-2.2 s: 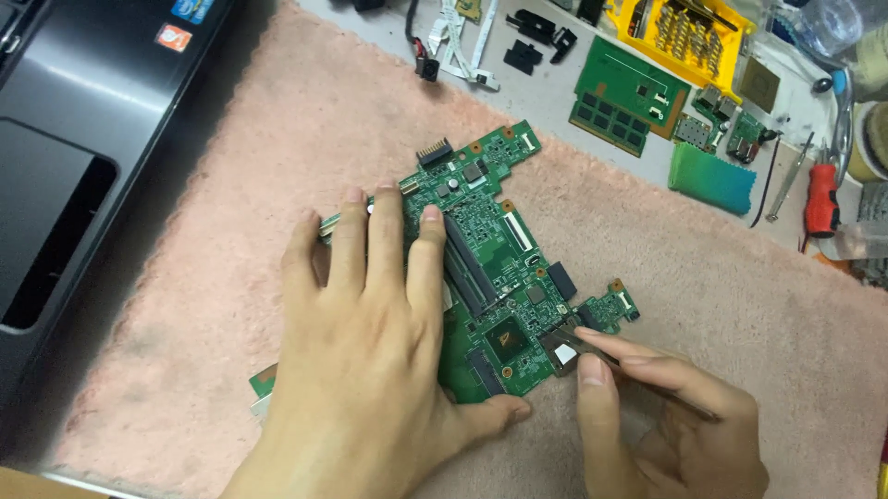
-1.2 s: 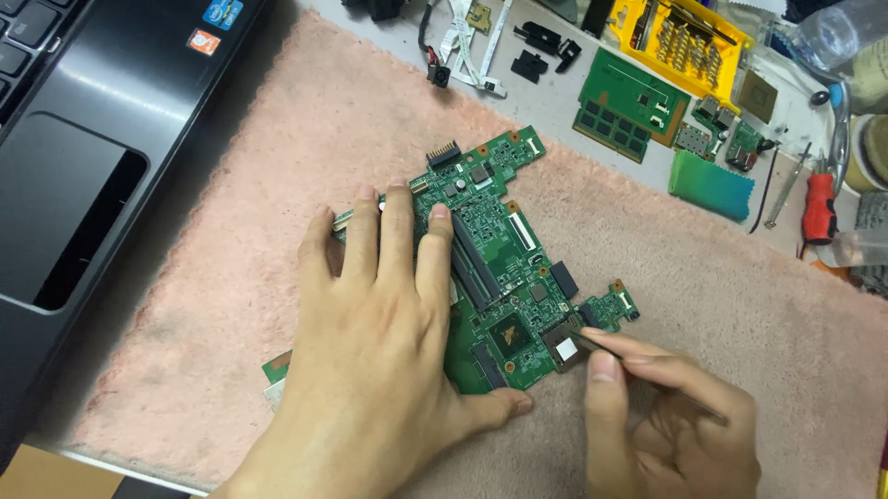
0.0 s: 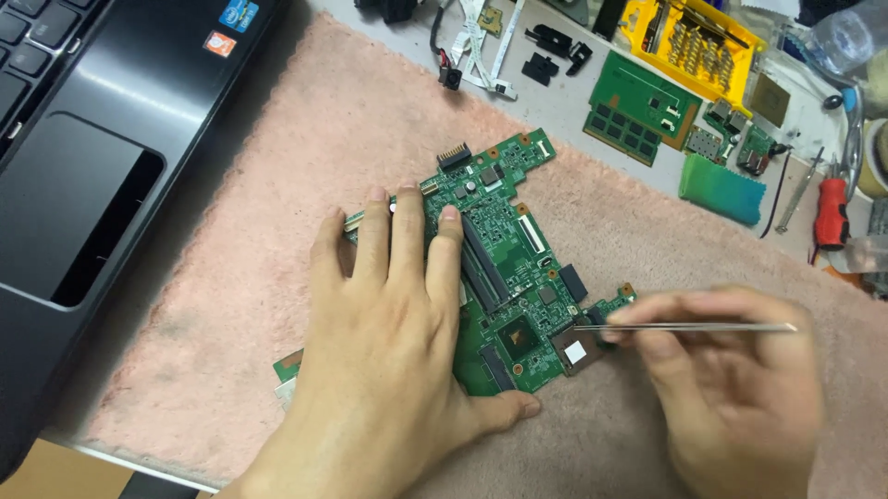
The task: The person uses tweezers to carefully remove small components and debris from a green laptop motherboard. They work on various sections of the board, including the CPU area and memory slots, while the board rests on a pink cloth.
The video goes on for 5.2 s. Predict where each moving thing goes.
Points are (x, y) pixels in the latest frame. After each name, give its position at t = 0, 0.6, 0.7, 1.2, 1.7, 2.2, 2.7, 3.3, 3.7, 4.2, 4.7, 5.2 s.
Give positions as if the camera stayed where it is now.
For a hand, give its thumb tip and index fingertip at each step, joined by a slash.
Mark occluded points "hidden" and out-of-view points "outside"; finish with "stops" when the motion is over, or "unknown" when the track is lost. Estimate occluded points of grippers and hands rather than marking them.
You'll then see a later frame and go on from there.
metal tweezers: (684, 327) (637, 318) (632, 317) (629, 313) (633, 315) stops
right hand: (646, 331)/(688, 311) (605, 326)/(650, 302) (606, 326)/(647, 302) (606, 320)/(642, 306) (609, 320)/(640, 304) (616, 317)/(638, 311) (615, 324)/(643, 309) (619, 325)/(649, 315) (612, 324)/(644, 310) stops

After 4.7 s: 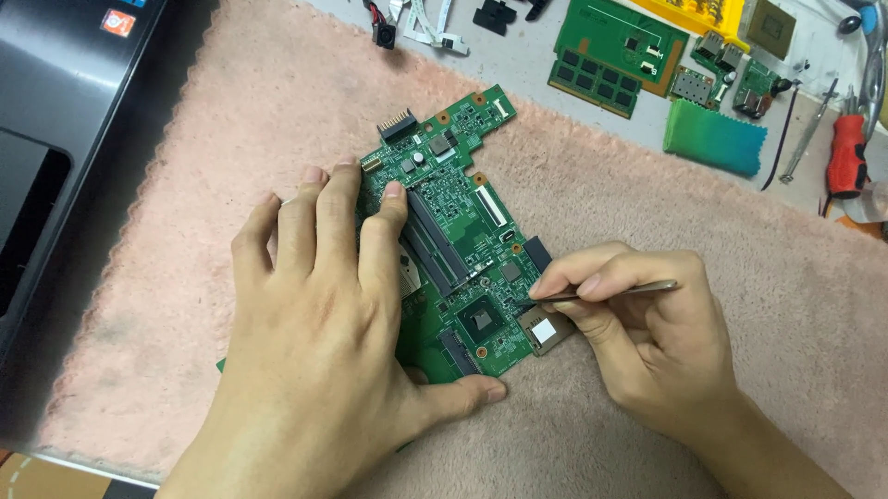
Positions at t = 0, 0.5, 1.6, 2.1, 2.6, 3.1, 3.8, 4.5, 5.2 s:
metal tweezers: (599, 294) (604, 291) (613, 280) stops
right hand: (576, 302)/(605, 289) (576, 299)/(610, 287) (581, 288)/(618, 276) stops

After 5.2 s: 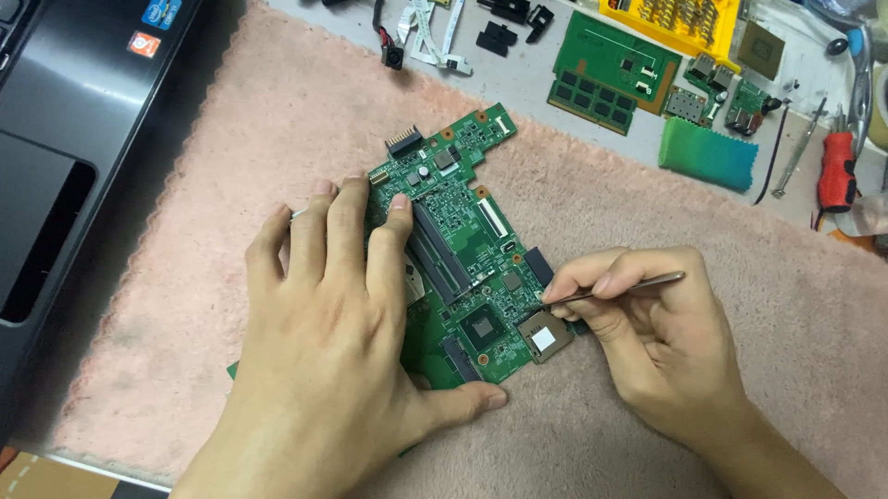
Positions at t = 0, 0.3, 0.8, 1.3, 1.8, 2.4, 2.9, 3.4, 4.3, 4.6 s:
metal tweezers: (608, 291) (618, 289) (611, 290) (613, 289) (606, 336) (605, 350) (611, 337) (609, 336) (619, 290) (615, 291)
right hand: (585, 299)/(612, 289) (589, 296)/(620, 286) (584, 297)/(613, 287) (583, 297)/(613, 286) (551, 328)/(591, 326) (545, 322)/(576, 335) (556, 314)/(582, 327) (553, 315)/(579, 326) (576, 306)/(635, 271) (571, 305)/(627, 273)

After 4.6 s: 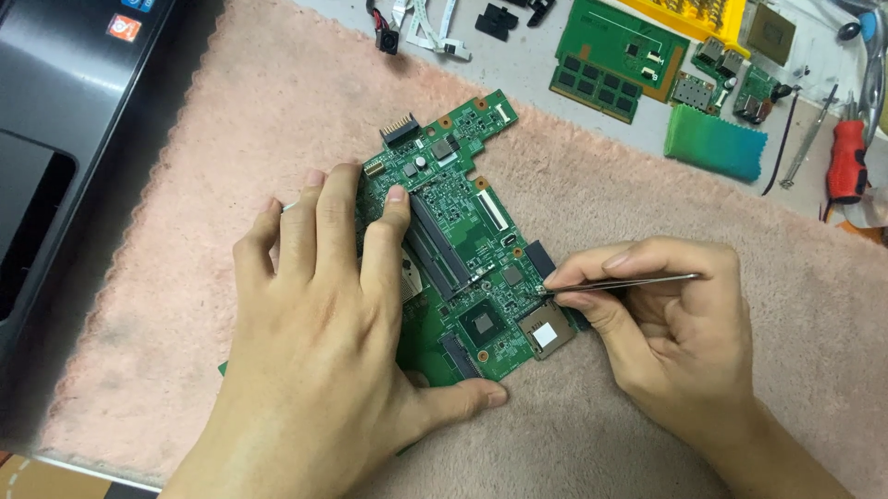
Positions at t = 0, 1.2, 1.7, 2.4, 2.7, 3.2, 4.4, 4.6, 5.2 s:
right hand: (572, 299)/(630, 266) (574, 294)/(631, 271) (578, 294)/(637, 271) (585, 298)/(635, 275) (582, 298)/(634, 276) (589, 293)/(643, 273) stops

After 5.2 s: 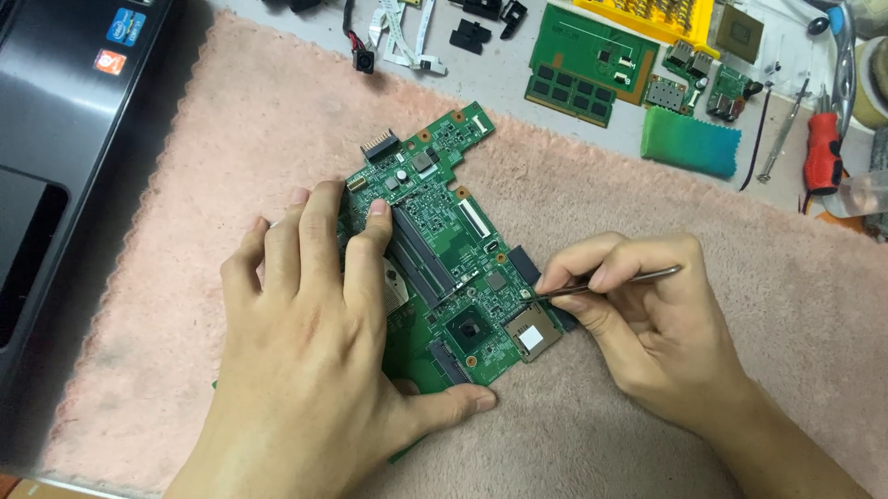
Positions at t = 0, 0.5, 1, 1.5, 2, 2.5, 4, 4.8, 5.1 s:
metal tweezers: (605, 283) (618, 285) (604, 300) (630, 284) (620, 295) (610, 265) (603, 277) stops
right hand: (571, 298)/(610, 281) (578, 293)/(618, 285) (571, 300)/(576, 282) (592, 290)/(634, 280) (587, 303)/(624, 285) (589, 284)/(621, 240) (580, 291)/(610, 267) stops

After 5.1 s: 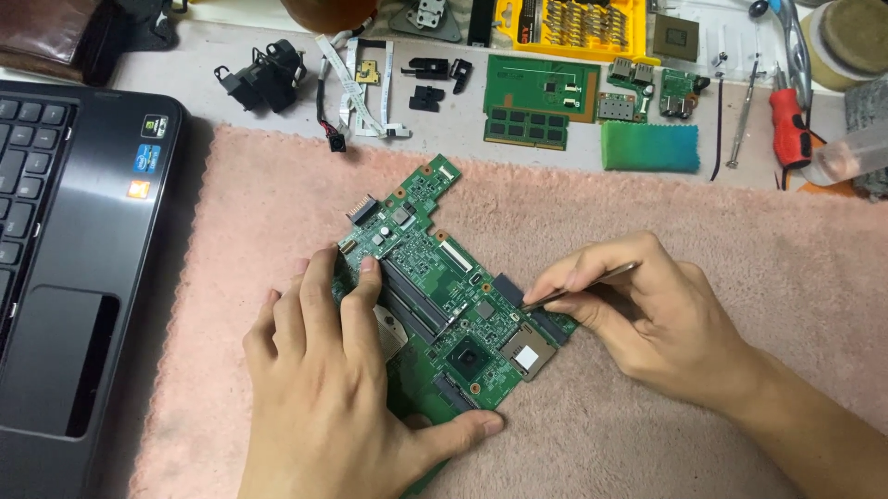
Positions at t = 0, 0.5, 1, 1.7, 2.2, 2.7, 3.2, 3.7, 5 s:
metal tweezers: (579, 287) (580, 286) (579, 285) (575, 334) (571, 338) (573, 336) (570, 337) (564, 336) (587, 318)
left hand: (504, 426)/(363, 273) (503, 426)/(364, 272) (502, 427)/(363, 273) (505, 427)/(358, 268) (503, 429)/(356, 268) (500, 427)/(353, 270) (502, 430)/(354, 272) (504, 429)/(354, 270) (502, 430)/(346, 266)
right hand: (560, 302)/(579, 280) (560, 302)/(579, 280) (558, 303)/(576, 278) (532, 334)/(568, 328) (529, 330)/(543, 333) (530, 328)/(544, 337) (526, 328)/(537, 336) (523, 330)/(531, 332) (546, 318)/(557, 314)

